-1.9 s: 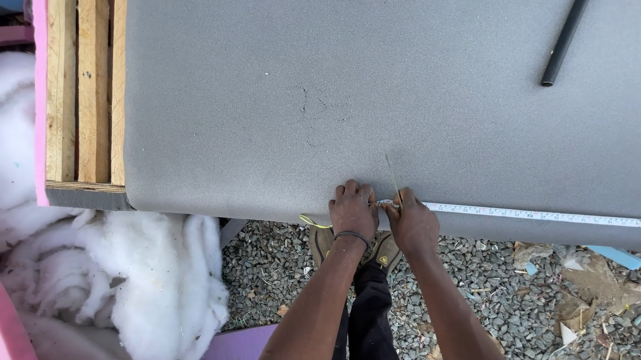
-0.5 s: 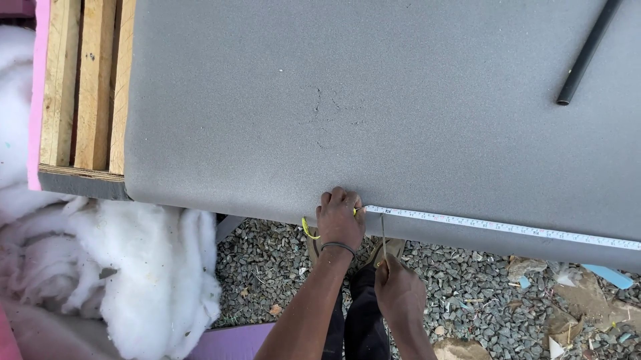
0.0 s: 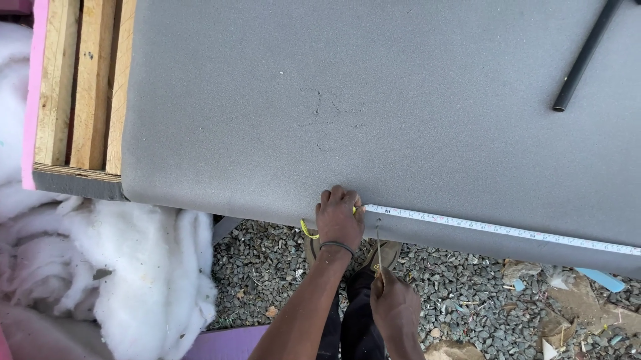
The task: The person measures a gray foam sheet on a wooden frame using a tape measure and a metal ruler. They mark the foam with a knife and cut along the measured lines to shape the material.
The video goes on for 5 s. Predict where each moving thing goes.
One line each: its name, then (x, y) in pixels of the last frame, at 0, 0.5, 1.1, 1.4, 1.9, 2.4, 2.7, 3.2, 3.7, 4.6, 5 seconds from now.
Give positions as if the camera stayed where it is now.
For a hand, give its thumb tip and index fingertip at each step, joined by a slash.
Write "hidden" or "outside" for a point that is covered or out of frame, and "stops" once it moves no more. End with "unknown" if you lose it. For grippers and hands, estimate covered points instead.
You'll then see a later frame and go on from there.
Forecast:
yellow tape measure: (355, 210) (356, 196) (356, 195) (351, 194) (316, 153) (305, 58) (307, 38) (330, 1) outside outside outside
thin metal knife blade: (380, 262) (381, 258) (380, 259) (436, 255) (587, 207) (581, 63) (527, 106) (466, 145) (484, 133) (487, 134) (490, 136)
black metal hammer: (589, 48) (589, 48) (589, 48) (589, 48) (589, 48) (598, 33) (547, 45) (447, 122) (461, 113) stops
left hand: (360, 209)/(357, 205) (360, 196)/(358, 193) (361, 196)/(359, 191) (356, 195)/(359, 197) (346, 141)/(342, 140) (331, 44)/(325, 49) (335, 20)/(330, 28) outside outside outside outside
right hand: (379, 278)/(381, 267) (380, 268)/(381, 259) (380, 273)/(379, 275) (436, 271)/(426, 274) (550, 194)/(538, 205) (561, 65)/(579, 72) (518, 110)/(528, 99) (460, 153)/(466, 154) (459, 146)/(476, 150) (463, 145)/(481, 150) (466, 144)/(482, 153)

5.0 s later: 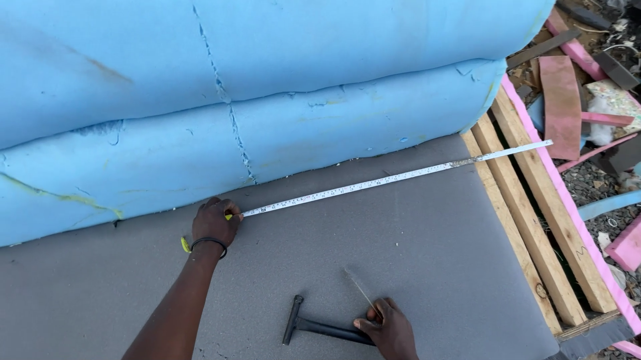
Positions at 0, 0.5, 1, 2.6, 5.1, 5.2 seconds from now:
yellow tape measure: (228, 217) (229, 224) (218, 215) (226, 219) (223, 227) (265, 222)
thin metal knife blade: (371, 303) (368, 306) (362, 306) (436, 262) (391, 277) (391, 277)
left hand: (239, 216)/(238, 216) (242, 217)/(240, 220) (235, 199)/(231, 204) (237, 216)/(236, 214) unknown
right hand: (355, 320)/(371, 322) (355, 321)/(371, 323) (353, 323)/(370, 324) (408, 253)/(428, 261) (532, 143)/(532, 142) (545, 136)/(538, 145)

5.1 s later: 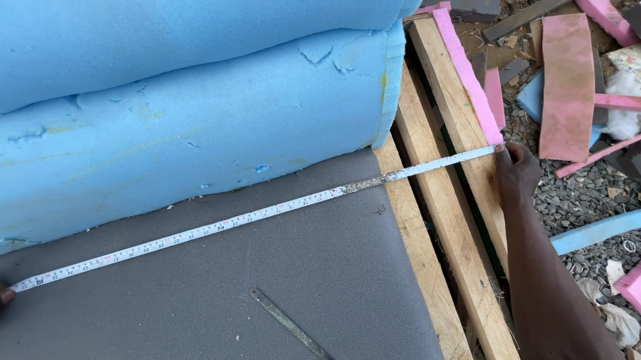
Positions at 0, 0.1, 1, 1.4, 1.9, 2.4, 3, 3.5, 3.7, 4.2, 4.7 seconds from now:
yellow tape measure: (10, 291) outside (24, 276) (29, 276) (23, 283) (13, 287) (1, 291) outside stops
thin metal knife blade: (295, 328) (295, 328) (342, 276) (338, 304) outside outside outside outside outside outside (148, 359)
right hand: (499, 145)/(501, 143) (516, 135)/(508, 148) (323, 283)/(324, 279) (295, 322)/(306, 310) outside/(11, 344) (21, 341)/(46, 309) (9, 340)/(25, 303) outside/(17, 302) (4, 341)/(19, 302) (5, 347)/(25, 307) (18, 334)/(28, 294)

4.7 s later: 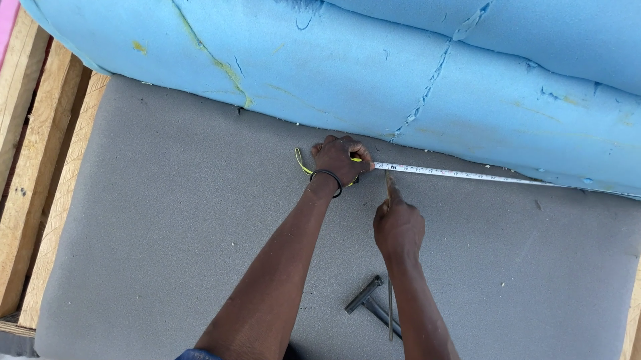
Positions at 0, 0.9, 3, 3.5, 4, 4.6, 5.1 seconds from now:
yellow tape measure: (356, 162) (357, 161) (318, 266) (339, 282) (341, 274) (337, 330) outside
thin metal knife blade: (390, 258) (398, 271) hidden hidden (398, 306) outside hidden
left hand: (375, 165)/(369, 161) (372, 166)/(370, 165) (335, 262)/(324, 267) (349, 278)/(336, 289) (355, 270)/(343, 272) (357, 315)/(351, 303) outside
right hand: (387, 208)/(388, 181) (388, 277)/(397, 260) unknown

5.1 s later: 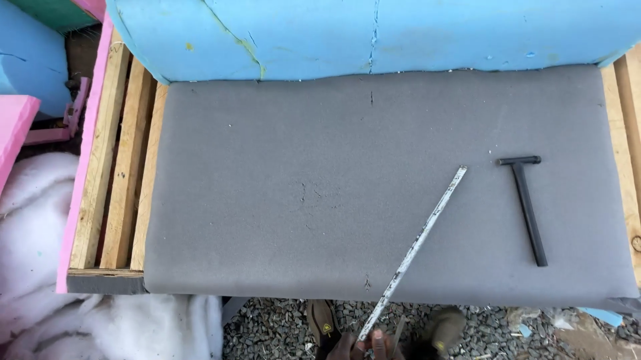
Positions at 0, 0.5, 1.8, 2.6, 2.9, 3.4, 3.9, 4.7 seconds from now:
yellow tape measure: (359, 346) (375, 335) (364, 310) stops
thin metal knife blade: hidden hidden (378, 318) (375, 317) (378, 316) (383, 284) (379, 262) (378, 256)
left hand: (361, 335)/(360, 346) (377, 318)/(378, 316) (363, 217)/(358, 210) stops

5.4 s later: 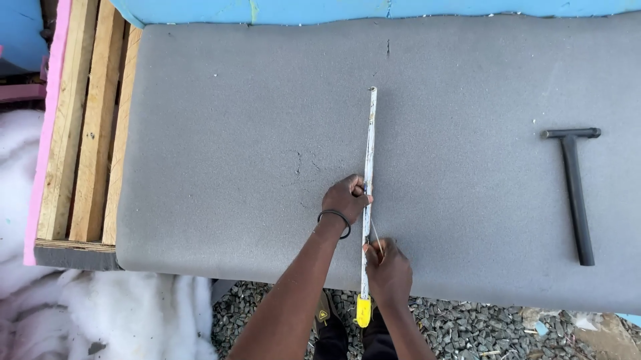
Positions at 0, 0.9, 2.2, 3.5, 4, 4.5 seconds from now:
yellow tape measure: (364, 311) (363, 303) (364, 308) (375, 167) stops
thin metal knife blade: (382, 250) (382, 304) (391, 275) (401, 170) (402, 155) (393, 119)
left hand: (372, 198)/(366, 189) (374, 191)/(368, 190) (372, 193)/(368, 184) (383, 73)/(379, 78) (379, 37)/(382, 36) (377, 47)/(378, 47)
right hand: (366, 247)/(372, 254) (355, 303)/(374, 301) (369, 268)/(379, 267) (377, 146)/(374, 153) (380, 135)/(377, 140) (376, 117)/(386, 108)

